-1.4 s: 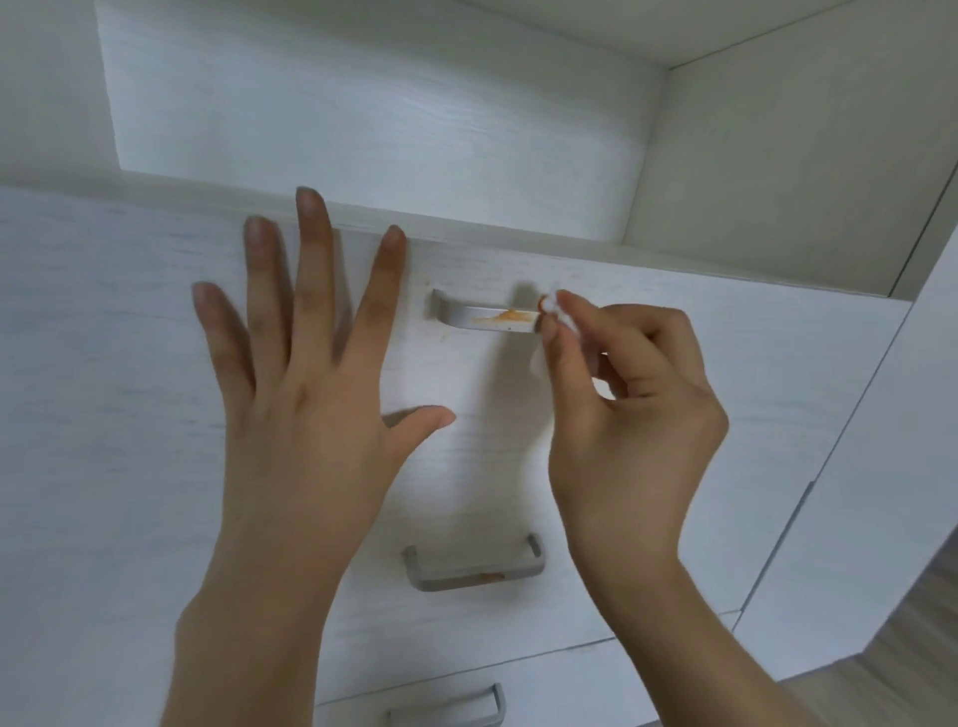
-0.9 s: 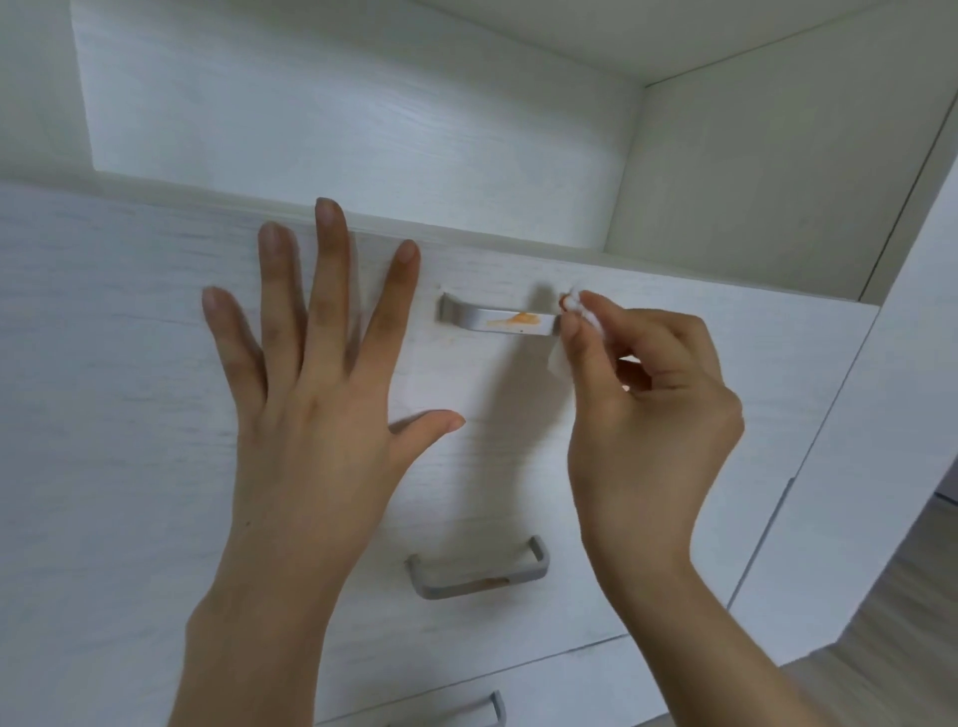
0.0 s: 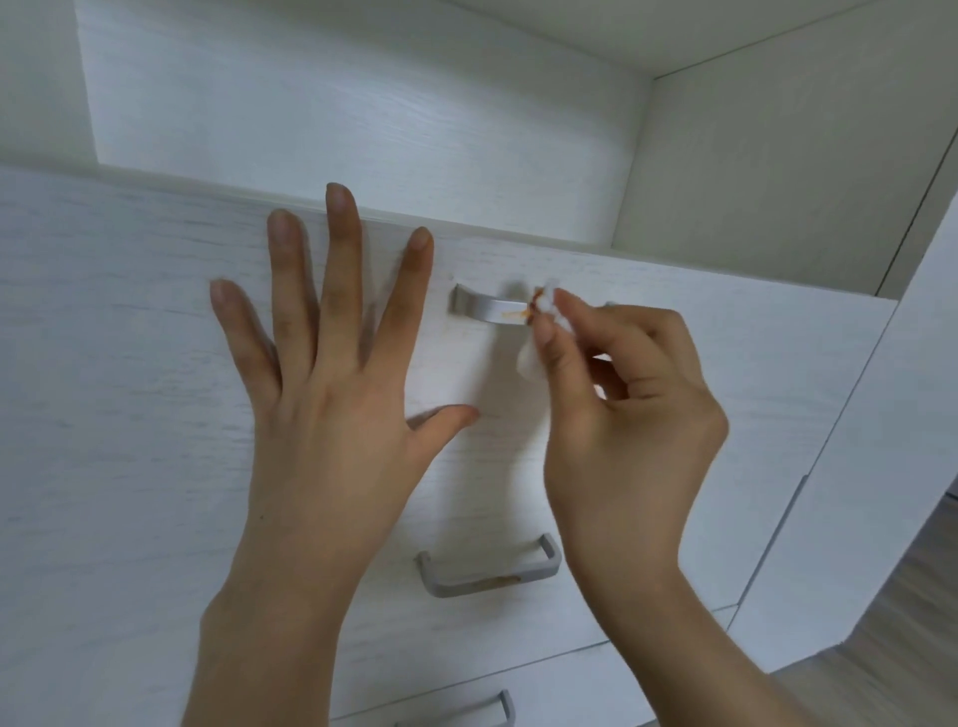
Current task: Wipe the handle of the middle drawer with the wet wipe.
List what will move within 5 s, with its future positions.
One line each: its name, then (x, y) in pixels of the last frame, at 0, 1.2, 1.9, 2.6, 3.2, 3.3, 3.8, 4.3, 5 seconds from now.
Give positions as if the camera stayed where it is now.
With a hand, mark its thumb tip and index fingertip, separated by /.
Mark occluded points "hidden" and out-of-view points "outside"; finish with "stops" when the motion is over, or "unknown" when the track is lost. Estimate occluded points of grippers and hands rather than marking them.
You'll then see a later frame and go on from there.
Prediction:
crumpled white wet wipe: (542, 315) (527, 302) (524, 302) (488, 298) (459, 316) (446, 330) (499, 346) (636, 327) (586, 527)
left hand: (470, 401)/(397, 226) (471, 401)/(400, 228) (467, 402)/(401, 227) (465, 398)/(399, 226) (467, 378)/(400, 224) (468, 365)/(401, 225) (474, 389)/(402, 227) (465, 404)/(400, 231) (405, 573)/(351, 465)
right hand: (557, 305)/(553, 282) (527, 299)/(527, 276) (526, 298)/(527, 271) (501, 297)/(493, 273) (469, 316)/(463, 298) (448, 315)/(449, 306) (521, 305)/(523, 313) (650, 302)/(642, 294) (595, 505)/(584, 510)

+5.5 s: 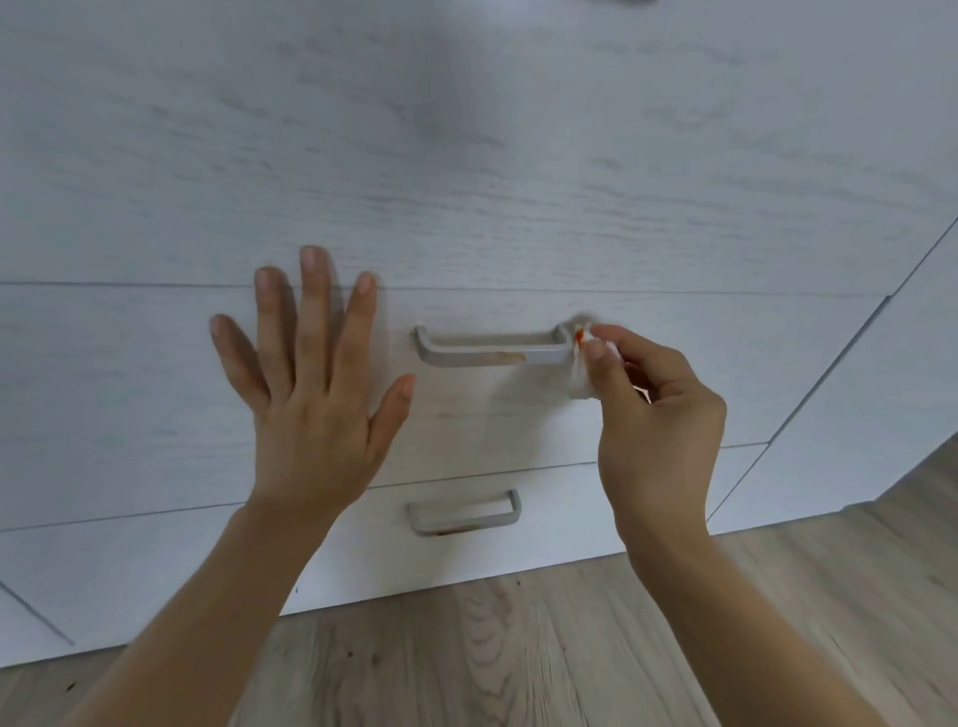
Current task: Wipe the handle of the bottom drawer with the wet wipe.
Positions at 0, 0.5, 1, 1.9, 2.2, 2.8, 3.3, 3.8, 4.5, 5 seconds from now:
crumpled white wet wipe: (582, 361) (540, 375) (542, 365) (565, 359) (560, 361) (547, 363) (515, 371) (515, 372) (491, 374) (487, 368)
left hand: (410, 356)/(354, 263) (422, 379)/(376, 297) (418, 378)/(375, 298) (418, 380)/(379, 302) stops
right hand: (595, 335)/(590, 329) (549, 357)/(552, 342) (552, 340)/(544, 330) (580, 340)/(571, 328) (563, 348)/(564, 332) (553, 354)/(559, 335) (528, 357)/(534, 333) (524, 360)/(531, 332) (505, 360)/(512, 334) (497, 362)/(505, 333)

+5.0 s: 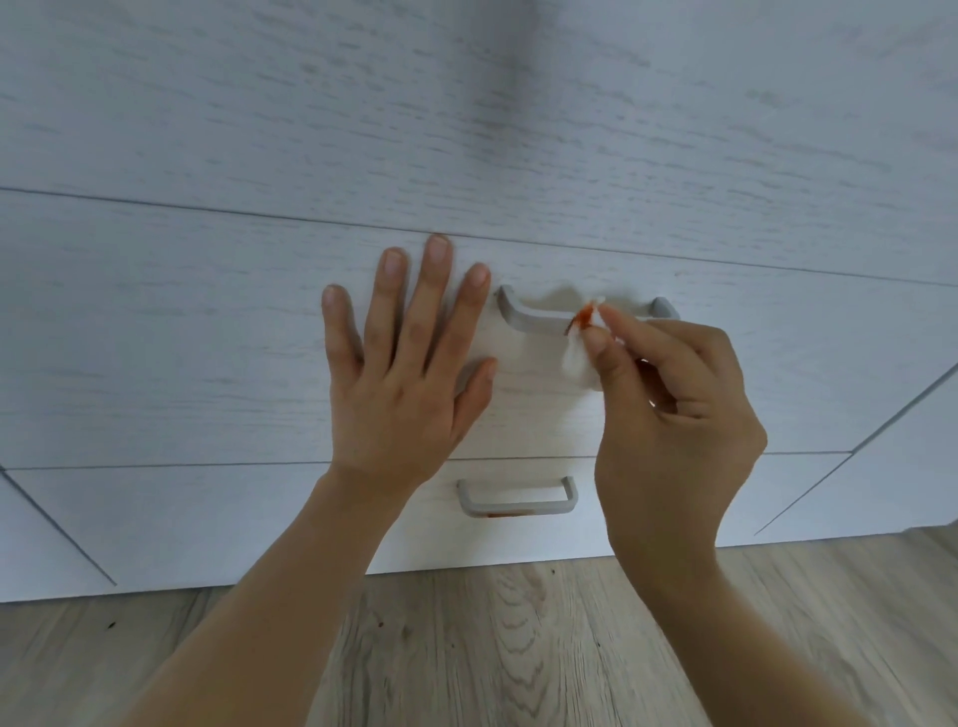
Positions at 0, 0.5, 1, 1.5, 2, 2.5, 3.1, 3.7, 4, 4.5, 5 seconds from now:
crumpled white wet wipe: (582, 339) (564, 342) (558, 340) (539, 341) (538, 349) (566, 372) (678, 396) (588, 509) (558, 530) (576, 520) (563, 530)
left hand: (486, 347)/(466, 256) (485, 344)/(465, 255) (488, 347)/(466, 255) (488, 346)/(467, 255) (481, 355)/(465, 265) (473, 353)/(463, 268) (461, 375)/(436, 285) (465, 509)/(433, 437) (462, 498)/(431, 434) (465, 491)/(421, 424) (464, 515)/(433, 452)
right hand: (593, 333)/(610, 299) (576, 329)/(587, 298) (568, 327)/(580, 298) (551, 328)/(563, 295) (554, 331)/(566, 305) (591, 335)/(587, 335) (706, 363)/(695, 373) (607, 487)/(609, 488) (571, 506)/(580, 491) (579, 499)/(591, 488) (571, 518)/(579, 502)

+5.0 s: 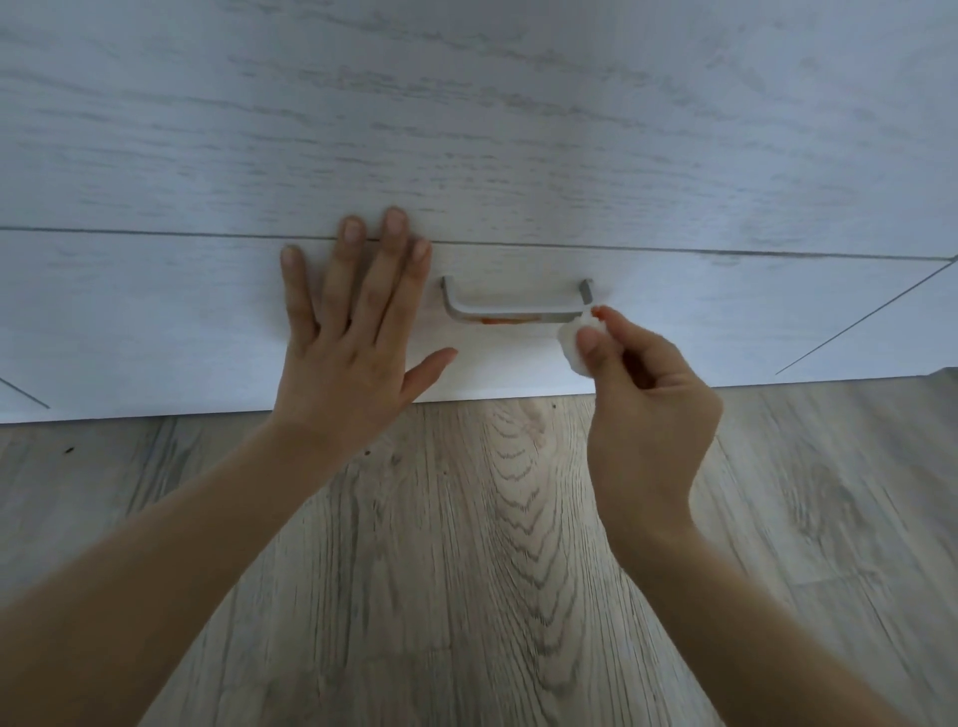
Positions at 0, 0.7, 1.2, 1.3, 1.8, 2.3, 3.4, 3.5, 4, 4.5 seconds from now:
crumpled white wet wipe: (578, 339) (540, 331) (513, 331) (509, 332) (498, 334) (494, 334) (502, 337) (490, 338) (469, 346) (433, 339)
left hand: (453, 329)/(405, 230) (446, 338)/(410, 240) (443, 337)/(407, 241) (443, 337)/(407, 241) (440, 336)/(402, 238) (440, 338)/(405, 240) (432, 334)/(400, 240) (433, 337)/(401, 243) (425, 338)/(399, 248) (419, 327)/(394, 239)
right hand: (589, 325)/(604, 302) (533, 318)/(552, 322) (511, 318)/(523, 304) (516, 321)/(528, 310) (508, 323)/(524, 306) (505, 324)/(514, 314) (509, 320)/(520, 311) (502, 322)/(514, 313) (478, 331)/(486, 330) (437, 323)/(443, 306)

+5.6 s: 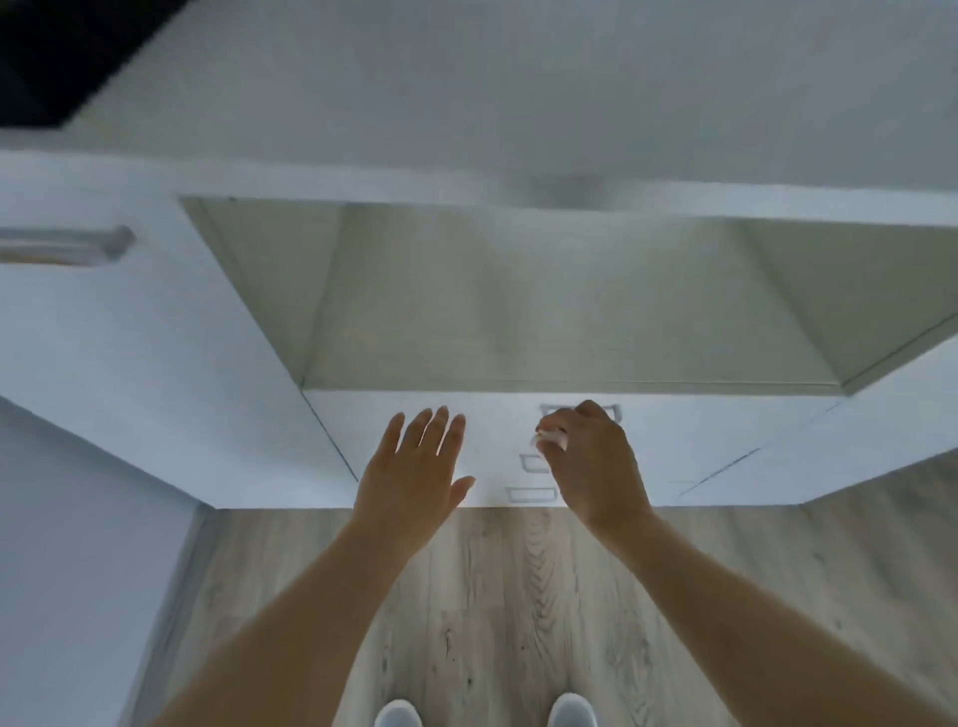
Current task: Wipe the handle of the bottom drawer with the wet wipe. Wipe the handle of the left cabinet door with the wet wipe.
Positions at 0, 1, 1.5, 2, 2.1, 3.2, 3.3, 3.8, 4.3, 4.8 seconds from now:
crumpled white wet wipe: (548, 439) (18, 252) (80, 261) (72, 231) (75, 248) (94, 250) (76, 246) (78, 247) (86, 251) (57, 251)
left hand: (473, 462)/(460, 398) outside outside (23, 231)/outside (20, 230)/outside (31, 227)/outside (27, 229)/outside (26, 234)/outside stops
right hand: (546, 432)/(537, 428) outside (78, 234)/(95, 223) (74, 222)/(76, 204) (77, 238)/(74, 220) (95, 255)/(105, 234) (79, 259)/(82, 238) (84, 261)/(87, 240) (82, 252)/(93, 235) (70, 259)/(77, 238)

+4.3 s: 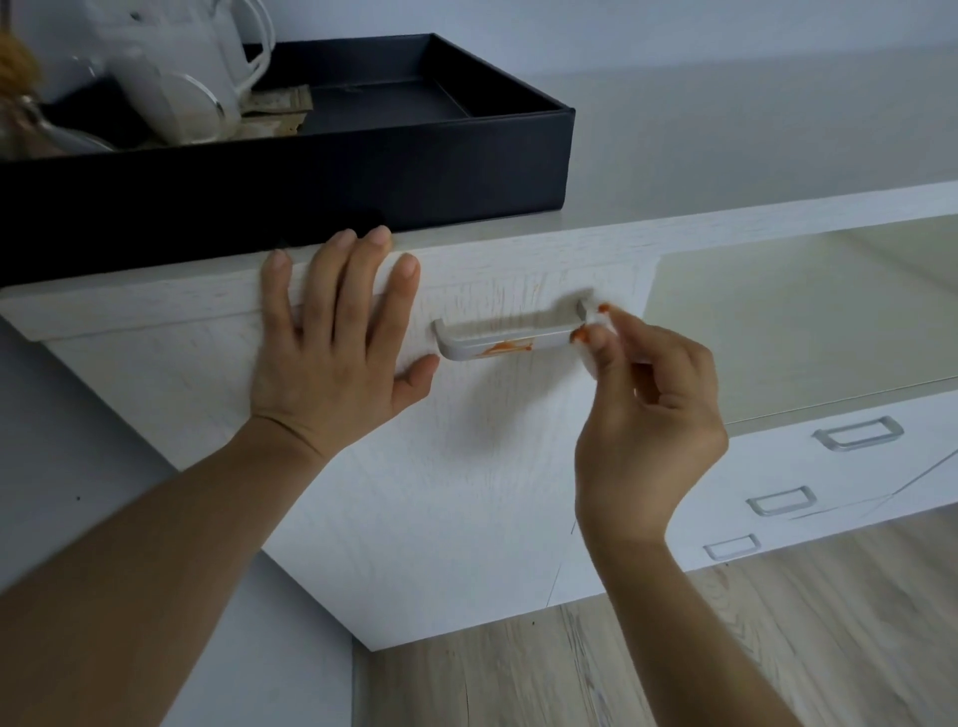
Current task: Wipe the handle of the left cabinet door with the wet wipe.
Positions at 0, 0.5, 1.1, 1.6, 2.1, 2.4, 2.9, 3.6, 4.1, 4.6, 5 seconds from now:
crumpled white wet wipe: (591, 330) (542, 338) (523, 343) (528, 344) (507, 353) (533, 347) (501, 364) (487, 373) (536, 366) (498, 364) (479, 365)
left hand: (429, 338)/(391, 257) (431, 338)/(392, 257) (435, 344)/(397, 260) (436, 345)/(397, 259) (439, 345)/(401, 260) (437, 344)/(399, 260) (437, 344)/(406, 258) (437, 345)/(401, 262) (433, 345)/(399, 266) (432, 350)/(396, 272) (398, 347)/(384, 267)
right hand: (590, 330)/(603, 310) (562, 343)/(576, 318) (535, 348)/(547, 324) (535, 347)/(546, 320) (529, 359)/(537, 326) (539, 353)/(549, 321) (517, 364)/(523, 336) (506, 369)/(509, 344) (545, 360)/(550, 337) (502, 364)/(511, 338) (489, 364)/(494, 341)

